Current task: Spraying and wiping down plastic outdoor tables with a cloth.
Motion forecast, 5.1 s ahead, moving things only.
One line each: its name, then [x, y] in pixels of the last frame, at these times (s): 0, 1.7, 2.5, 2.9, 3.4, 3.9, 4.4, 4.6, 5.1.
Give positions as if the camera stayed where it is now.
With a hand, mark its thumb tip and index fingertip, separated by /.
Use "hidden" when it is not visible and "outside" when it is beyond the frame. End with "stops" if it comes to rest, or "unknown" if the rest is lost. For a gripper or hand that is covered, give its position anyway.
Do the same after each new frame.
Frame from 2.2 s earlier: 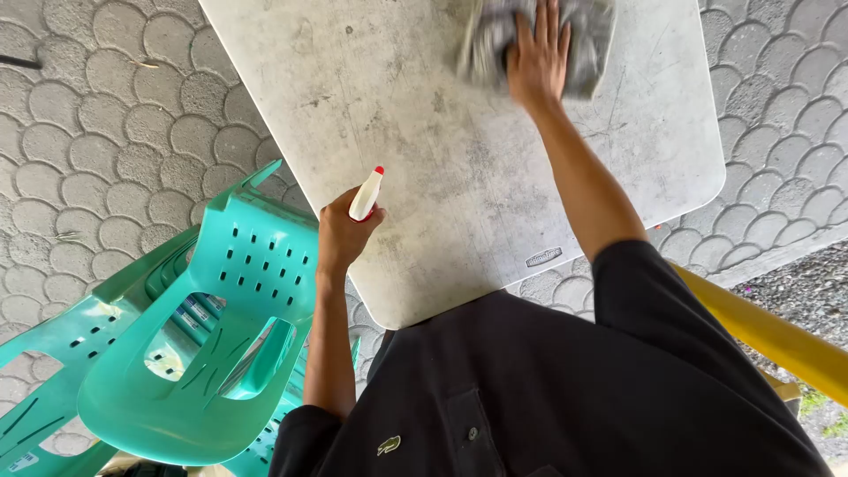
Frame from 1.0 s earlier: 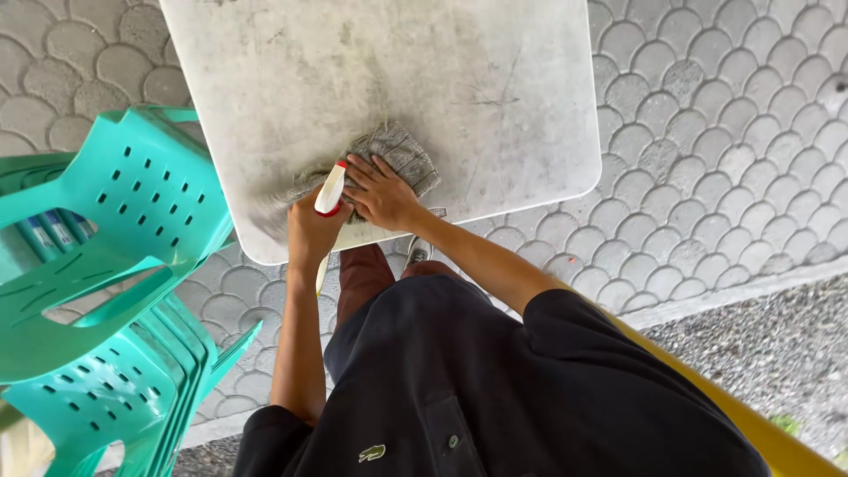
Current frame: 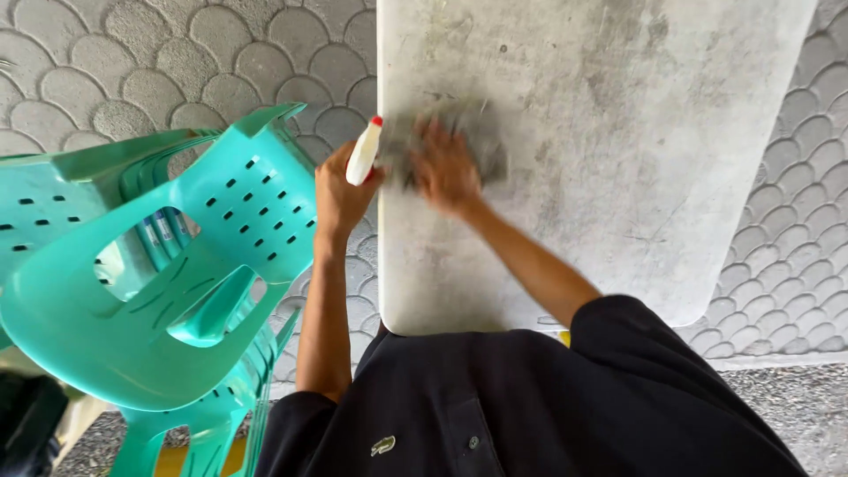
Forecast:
spray bottle with red nozzle: [362, 159] [361, 270] outside outside [440, 391] [449, 294] [479, 308] [490, 356] [540, 462]
grey cleaning cloth: [444, 146] [449, 109] [631, 350] [548, 311] [551, 264] [501, 111] [585, 123] [479, 249] [596, 273]
left hand: [383, 178]/[374, 159] [377, 277]/[367, 253] outside outside [458, 396]/[452, 376] [467, 296]/[455, 280] [494, 311]/[482, 291] [503, 359]/[495, 346] [552, 455]/[549, 450]
right hand: [415, 169]/[407, 145] [404, 127]/[411, 87] [624, 346]/[664, 350] [493, 349]/[522, 315] [507, 308]/[512, 271] [443, 161]/[441, 112] [521, 132]/[544, 79] [476, 310]/[458, 280] [553, 298]/[560, 278]

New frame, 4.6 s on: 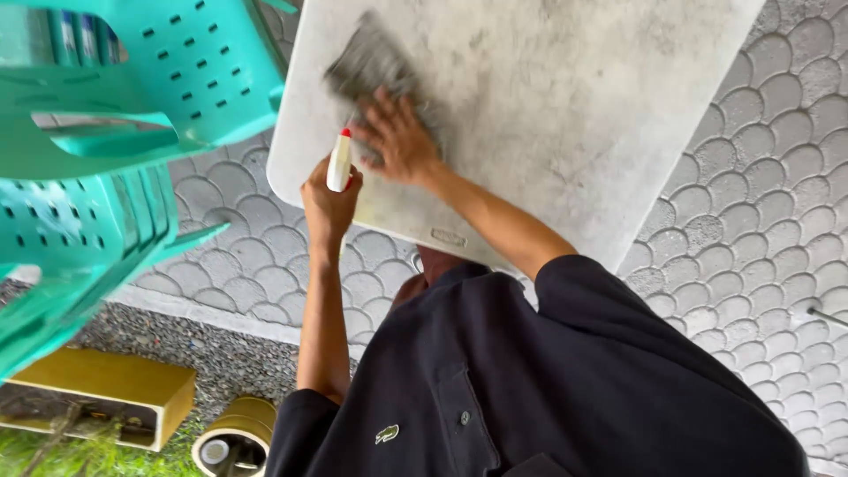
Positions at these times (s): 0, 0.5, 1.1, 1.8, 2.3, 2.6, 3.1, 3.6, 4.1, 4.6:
spray bottle with red nozzle: [339, 168] [366, 320] [515, 307] [765, 373] outside outside outside outside outside outside
grey cleaning cloth: [379, 90] [497, 165] [717, 162] [833, 376] outside outside outside outside outside outside
left hand: [354, 177]/[348, 160] [384, 321]/[381, 311] [533, 311]/[527, 302] [782, 392]/[794, 349] outside outside outside outside outside outside
right hand: [360, 160]/[351, 124] [446, 179]/[454, 147] [653, 195]/[672, 169] [840, 356]/outside outside outside outside outside outside outside

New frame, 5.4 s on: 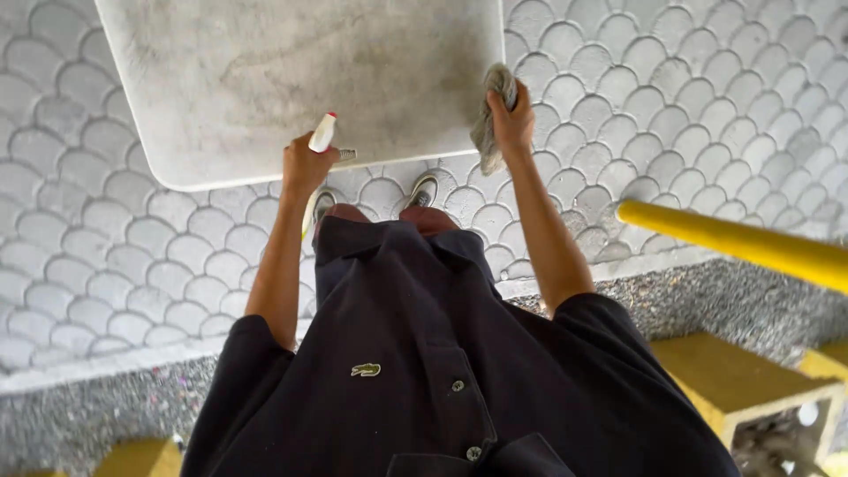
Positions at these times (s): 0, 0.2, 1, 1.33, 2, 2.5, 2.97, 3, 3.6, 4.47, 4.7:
spray bottle with red nozzle: [321, 138] [363, 175] [320, 276] [305, 227] [280, 163] [383, 103] [305, 86] [299, 86] [202, 78] [232, 77] [248, 83]
grey cleaning cloth: [493, 113] [487, 70] [421, 119] [401, 85] [262, 89] [294, 89] [169, 129] [156, 136] [122, 100] [114, 21] [240, 35]
left hand: [333, 155]/[327, 149] [372, 190]/[366, 175] [336, 272]/[326, 264] [322, 215]/[311, 205] [281, 136]/[250, 135] [313, 89]/[259, 66] [193, 144]/[159, 140] [174, 146]/[139, 148] [140, 114]/[106, 92] [159, 38]/[123, 12] [271, 98]/[257, 59]
right hand: [490, 94]/[507, 80] [476, 71]/[500, 47] [390, 130]/[397, 97] [373, 85]/[367, 50] [336, 181]/[289, 145] [367, 120]/[365, 83] [292, 109]/[286, 74] [287, 107]/[281, 72] [190, 90]/[179, 61] [216, 88]/[215, 58] [233, 95]/[228, 62]

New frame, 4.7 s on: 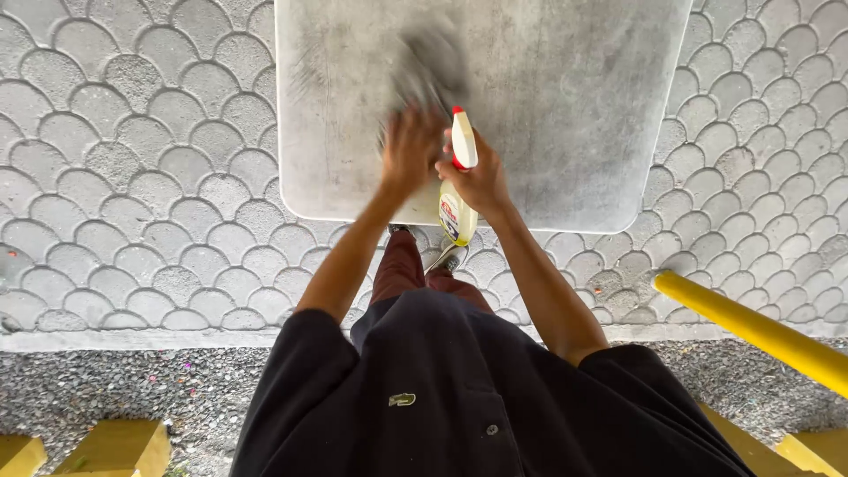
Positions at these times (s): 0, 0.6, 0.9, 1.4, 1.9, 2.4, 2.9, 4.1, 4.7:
spray bottle with red nozzle: [461, 159] [526, 177] [566, 193] [571, 256] [627, 290] [662, 279] [728, 180] [815, 190] [819, 38]
grey cleaning cloth: [427, 86] [462, 98] [422, 130] [460, 159] [534, 164] [450, 139] [556, 59] [601, 186] [553, 104]
left hand: [435, 151]/[439, 115] [463, 135]/[469, 110] [422, 174]/[423, 145] [461, 195]/[462, 174] [547, 200]/[545, 173] [496, 168]/[478, 147] [574, 91]/[576, 59] [627, 200]/[620, 190] [590, 92]/[563, 101]
right hand: [442, 168]/[446, 133] [505, 170]/[515, 149] [547, 184]/[554, 171] [546, 255]/[552, 246] [608, 285]/[614, 279] [641, 275]/[651, 266] [704, 179]/[715, 173] [795, 202]/[792, 191] [795, 59]/[795, 46]

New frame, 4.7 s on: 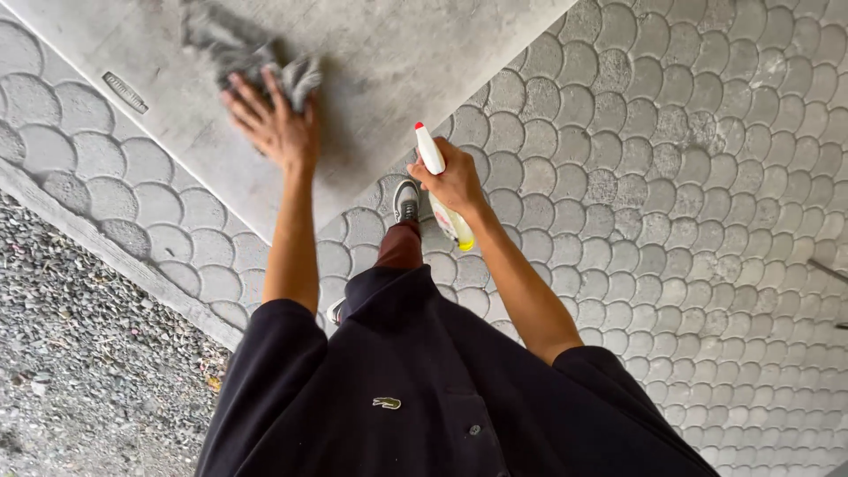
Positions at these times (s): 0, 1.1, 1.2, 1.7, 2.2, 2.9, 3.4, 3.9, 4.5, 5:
spray bottle with red nozzle: [436, 168] [614, 87] [643, 77] outside outside outside outside outside outside outside
grey cleaning cloth: [252, 60] [444, 75] [375, 94] [323, 68] outside outside outside [323, 19] outside outside
left hand: [310, 94]/[263, 66] [464, 104]/[432, 75] [401, 124]/[388, 98] [365, 86]/[336, 78] outside outside outside [348, 64]/[331, 20] outside outside
right hand: [411, 170]/[417, 159] [588, 91]/[587, 76] [614, 83]/[617, 72] outside outside outside outside outside outside outside

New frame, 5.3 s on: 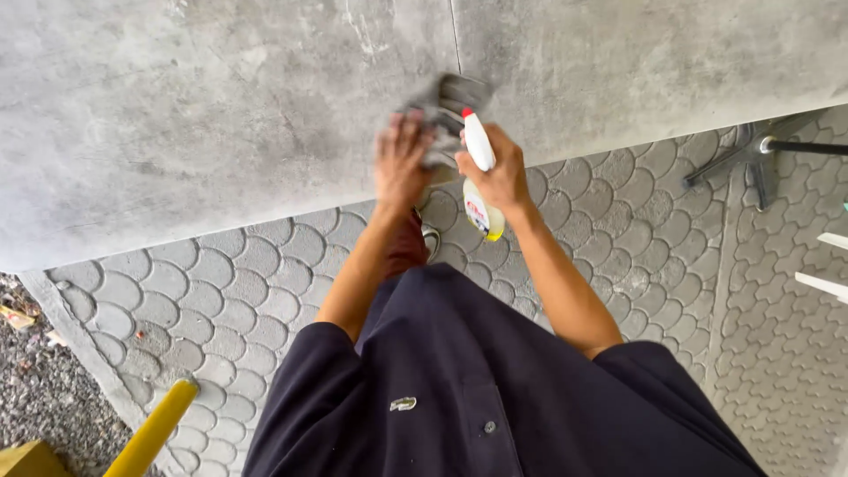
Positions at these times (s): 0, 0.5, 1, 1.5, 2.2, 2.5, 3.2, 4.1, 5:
spray bottle with red nozzle: [480, 162] [430, 140] [479, 172] [501, 183] [443, 119] [445, 111] [472, 141] [500, 166] [500, 118]
grey cleaning cloth: [441, 117] [173, 77] [250, 48] [330, 74] [248, 40] [426, 46] [429, 119] [377, 45] hidden
left hand: [435, 165]/[434, 123] [213, 110]/[183, 98] [268, 64]/[250, 33] [318, 110]/[317, 65] [286, 70]/[245, 38] [434, 109]/[426, 58] [437, 176]/[433, 134] [375, 81]/[371, 69] unknown
right hand: [454, 158]/[460, 141] [407, 138]/[411, 126] [458, 174]/[468, 169] [479, 184]/[484, 174] [419, 121]/[423, 111] [420, 108]/[423, 100] [448, 138]/[452, 130] [482, 161]/[486, 154] [482, 109]/[483, 100]

